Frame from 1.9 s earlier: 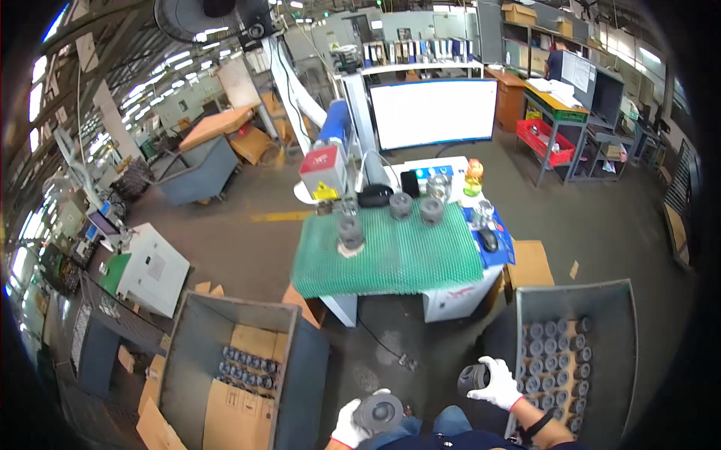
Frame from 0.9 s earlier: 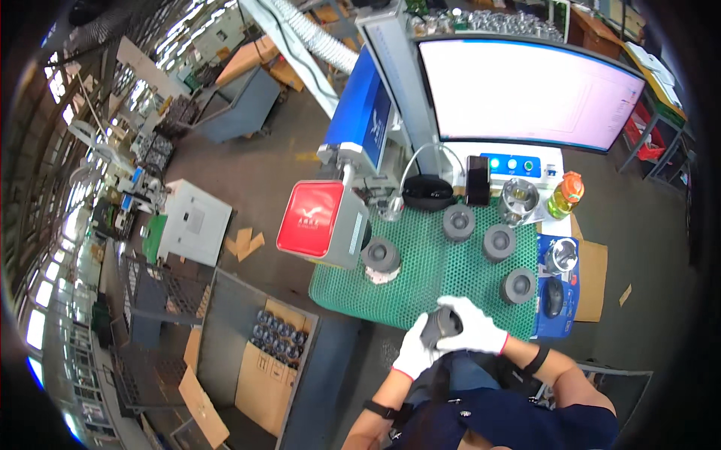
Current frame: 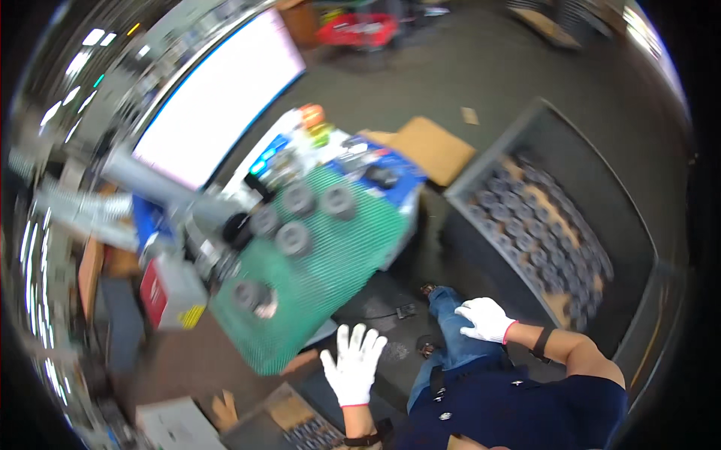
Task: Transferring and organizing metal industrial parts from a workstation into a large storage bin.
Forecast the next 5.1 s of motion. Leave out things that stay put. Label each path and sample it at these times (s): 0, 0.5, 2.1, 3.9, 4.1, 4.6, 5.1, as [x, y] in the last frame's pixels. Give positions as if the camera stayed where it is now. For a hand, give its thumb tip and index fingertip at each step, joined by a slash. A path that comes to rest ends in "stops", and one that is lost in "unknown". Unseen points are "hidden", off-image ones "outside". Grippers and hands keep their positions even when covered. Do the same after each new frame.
gray metal piston: hidden hidden [541, 287] [424, 430] [401, 439] [317, 389] [281, 386]
gray metal piston: hidden hidden hidden [480, 325] [415, 310] [337, 246] [333, 237]
left hand: [319, 351]/[345, 328] [525, 297]/[520, 284] [529, 272]/[534, 276] [399, 430]/[404, 411] [402, 435]/[379, 417] [336, 376]/[316, 358] [287, 370]/[295, 348]
right hand: [461, 331]/[458, 312] [556, 320]/[559, 313] [561, 281]/[557, 265] [487, 337]/[476, 306] [429, 316]/[401, 302] [355, 246]/[324, 246] [321, 377]/[265, 373]

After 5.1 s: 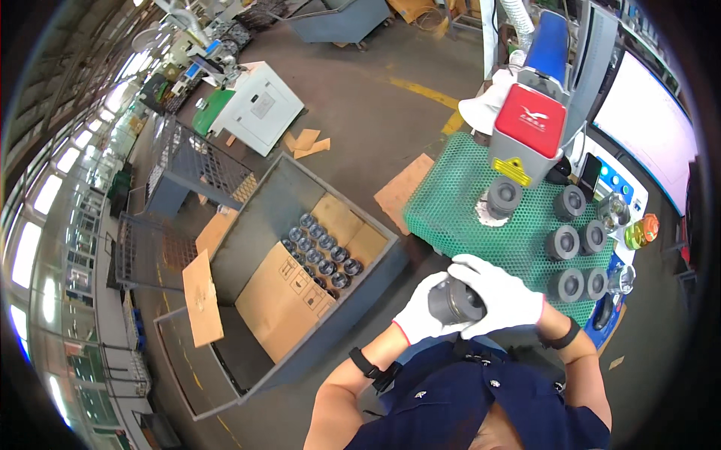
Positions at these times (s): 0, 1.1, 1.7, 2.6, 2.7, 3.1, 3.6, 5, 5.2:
gray metal piston: [504, 196] hidden [373, 268] [388, 250] [384, 240] [367, 228] [389, 249] [472, 159] [472, 159]
gray metal piston: [562, 242] [562, 242] [562, 242] [562, 242] [562, 242] [562, 242] [562, 242] [562, 239] [539, 237]
gray metal piston: [455, 301] [507, 272] [502, 205] [495, 201] [492, 196] [500, 197] stops
left hand: [446, 273]/[470, 277] [498, 207]/[494, 190] [375, 271]/[368, 256] [394, 261]/[382, 234] [395, 258]/[381, 221] [384, 249]/[364, 198] [390, 250]/[395, 232] [438, 244]/[444, 237] [430, 255]/[434, 244]
right hand: [465, 334]/[455, 268] [505, 274]/[515, 264] [494, 222]/[510, 198] [491, 202]/[507, 184] [486, 206]/[505, 183] [475, 289]/[487, 272] [412, 280]/[412, 267] [546, 255]/[568, 227] [533, 256]/[559, 234]

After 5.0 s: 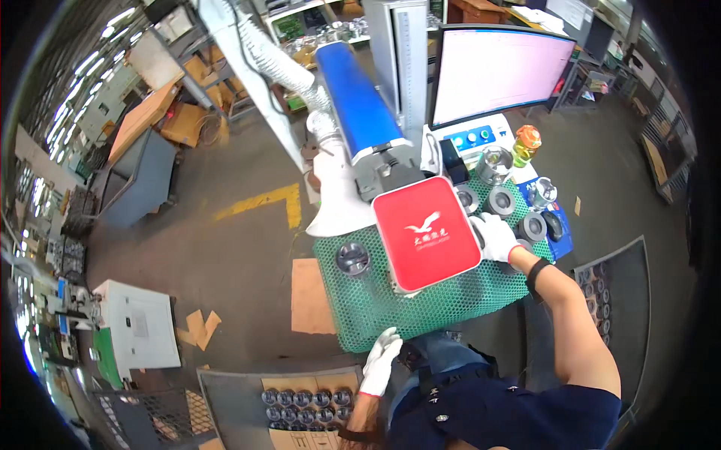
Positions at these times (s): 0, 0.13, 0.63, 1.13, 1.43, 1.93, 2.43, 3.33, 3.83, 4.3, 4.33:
gray metal piston: [478, 234] [464, 258] [369, 382] [470, 324] [477, 298] [407, 265] stops
gray metal piston: [407, 269] [407, 269] [407, 269] [390, 319] [380, 346] [365, 383] [366, 395] [374, 375] [393, 364] [357, 294] [355, 297]
left hand: [396, 344]/[392, 331] [399, 357]/[391, 344] [379, 388]/[368, 383] [425, 295]/[402, 274] [417, 267]/[390, 254] [371, 380]/[350, 371] [376, 396]/[353, 386] [385, 377]/[350, 362] [385, 375]/[375, 363] [385, 385]/[379, 375] [387, 384]/[381, 374]
right hand: [477, 256]/[473, 220] [470, 269]/[471, 232] [397, 357]/[369, 346] [476, 309]/[462, 310] [475, 294]/[465, 277] [412, 285]/[408, 252] [407, 277]/[397, 247] [421, 358]/[409, 346] [393, 364]/[398, 352] [367, 321]/[362, 308] [370, 326]/[360, 310]

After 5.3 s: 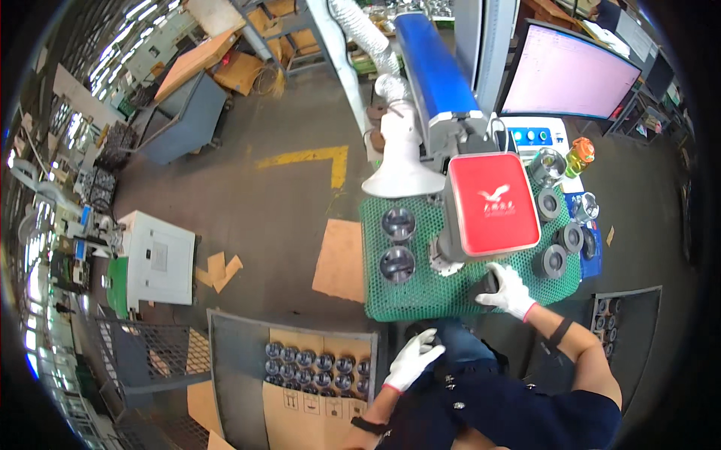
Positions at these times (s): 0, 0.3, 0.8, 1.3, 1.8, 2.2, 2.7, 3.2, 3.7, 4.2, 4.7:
gray metal piston: [487, 287] [418, 329] [486, 322] [468, 281] [449, 244] [447, 248] [454, 244] stops
gray metal piston: [447, 246] [447, 246] [447, 246] [432, 254] [374, 361] [386, 369] [387, 351] [452, 345] [410, 298] [405, 297] [429, 328]
gray metal piston: [397, 264] [397, 264] [397, 264] [397, 264] [397, 264] [397, 264] [397, 264] [397, 264] [397, 264] [400, 259] [418, 292]
left hand: [441, 347]/[432, 332] [427, 345]/[411, 340] [459, 299]/[445, 275] [448, 266]/[414, 233] [380, 361]/[359, 346] [390, 371]/[371, 356] [405, 358]/[361, 337] [436, 333]/[449, 329] [410, 307]/[424, 302] [395, 305]/[405, 307] [413, 230]/[411, 226]
right hand: [478, 298]/[488, 264] [440, 307]/[416, 307] [492, 310]/[481, 308] [477, 280]/[480, 253] [452, 262]/[449, 223] [441, 247]/[445, 222] [447, 312]/[443, 290] [458, 338]/[446, 333] [414, 317]/[415, 308] [405, 293]/[397, 268] [430, 317]/[429, 303]

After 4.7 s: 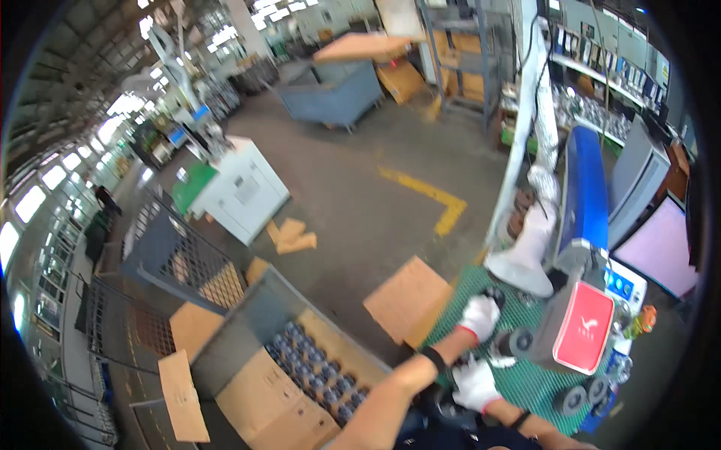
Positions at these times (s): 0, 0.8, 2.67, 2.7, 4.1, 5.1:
gray metal piston: [491, 299] outside hidden hidden hidden hidden
gray metal piston: [448, 399] hidden [319, 329] [319, 329] hidden hidden
gray metal piston: [462, 366] hidden [309, 320] [309, 320] hidden hidden
gray metal piston: [570, 399] [570, 399] [570, 399] [570, 399] [570, 399] [492, 420]
left hand: [488, 312]/[488, 308] [304, 445]/[307, 446] [356, 357]/[354, 356] [357, 357]/[355, 356] [334, 441]/[331, 432] [455, 440]/[463, 416]
right hand: [456, 391]/[463, 379] [394, 420]/[390, 403] [322, 338]/[323, 336] [322, 337]/[323, 337] [399, 440]/[400, 427] [506, 409]/[509, 398]

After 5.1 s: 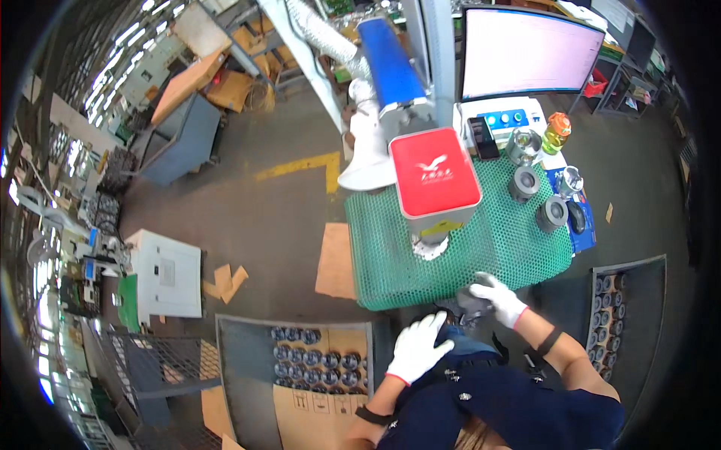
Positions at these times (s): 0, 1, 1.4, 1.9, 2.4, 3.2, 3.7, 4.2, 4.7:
gray metal piston: [431, 236] [401, 257] [390, 264] [371, 348] [378, 347] [376, 336] [393, 345] [383, 211] [382, 214]
gray metal piston: [473, 304] [488, 291] [462, 261] [431, 227] [428, 231] [435, 224] [435, 224] [435, 224] hidden
left hand: [451, 342]/[440, 317] [447, 235]/[428, 215] [403, 271]/[376, 255] [378, 348]/[364, 337] [388, 352]/[365, 339] [394, 343]/[357, 318] [387, 343]/[389, 331] [372, 344]/[371, 336] [407, 308]/[405, 300]
right hand: [475, 286]/[475, 275] [501, 274]/[487, 280] [465, 237]/[456, 229] [437, 247]/[429, 210] [423, 237]/[423, 210] [433, 324]/[426, 314] [393, 341]/[392, 338] [383, 231]/[384, 227] [509, 248]/[514, 239]

